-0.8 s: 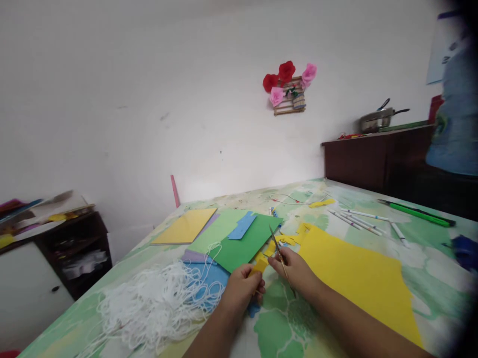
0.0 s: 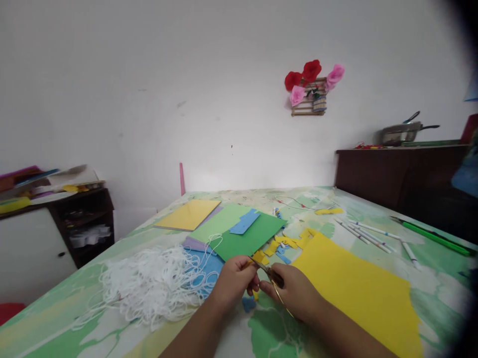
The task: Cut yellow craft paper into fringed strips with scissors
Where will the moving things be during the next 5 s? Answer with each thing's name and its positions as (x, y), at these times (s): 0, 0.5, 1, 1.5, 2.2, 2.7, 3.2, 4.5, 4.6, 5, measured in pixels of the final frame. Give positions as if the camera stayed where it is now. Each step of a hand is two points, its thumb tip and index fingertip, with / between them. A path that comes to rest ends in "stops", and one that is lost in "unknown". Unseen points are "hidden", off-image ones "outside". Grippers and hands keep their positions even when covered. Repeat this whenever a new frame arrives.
gold-handled scissors: (272, 278) (269, 277) (270, 279) (270, 278) (280, 270) (274, 278) stops
yellow fringed paper strip: (256, 259) (252, 260) (253, 257) (253, 260) (246, 255) (252, 256) stops
left hand: (259, 265)/(259, 275) (258, 262)/(254, 277) (256, 260)/(253, 276) (260, 261)/(255, 275) (251, 254)/(249, 264) (255, 259)/(254, 271) (257, 263)/(256, 277) stops
right hand: (262, 284)/(275, 287) (260, 287)/(275, 290) (260, 288)/(274, 290) (263, 290)/(276, 291) (271, 275)/(285, 282) (266, 286)/(282, 291) (267, 288)/(282, 292) (267, 292)/(283, 293) (267, 293)/(282, 293) (267, 296)/(282, 292)

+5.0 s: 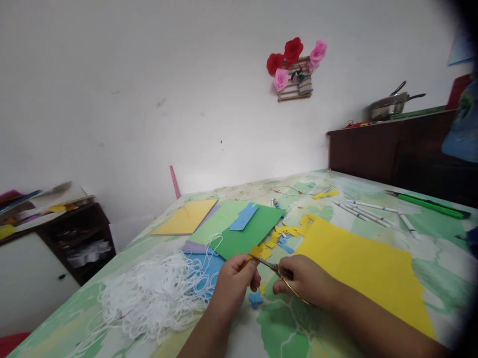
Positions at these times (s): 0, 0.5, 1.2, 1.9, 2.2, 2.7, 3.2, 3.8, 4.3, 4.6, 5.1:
left hand: (258, 258)/(258, 274) (249, 250)/(250, 266) (259, 257)/(259, 272) (258, 256)/(258, 268) (258, 256)/(259, 269) (256, 257)/(256, 267) (260, 260)/(259, 270) (260, 260)/(260, 270) (258, 259)/(259, 269) (260, 259)/(261, 270) (262, 260)/(261, 273)

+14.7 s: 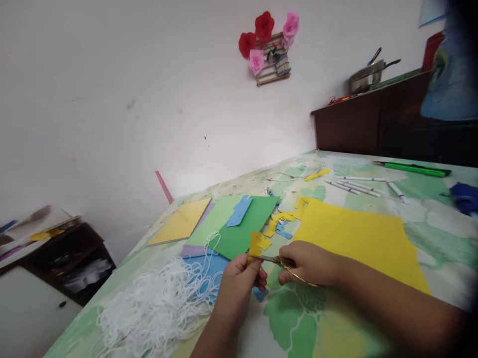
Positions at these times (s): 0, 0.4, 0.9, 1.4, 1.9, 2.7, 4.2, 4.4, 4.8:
left hand: (262, 259)/(262, 269) (262, 259)/(262, 266) (260, 257)/(260, 263) (259, 253)/(258, 262) (260, 254)/(260, 262) (259, 254)/(259, 262) (257, 254)/(258, 260) (258, 254)/(258, 261) (260, 257)/(261, 264)

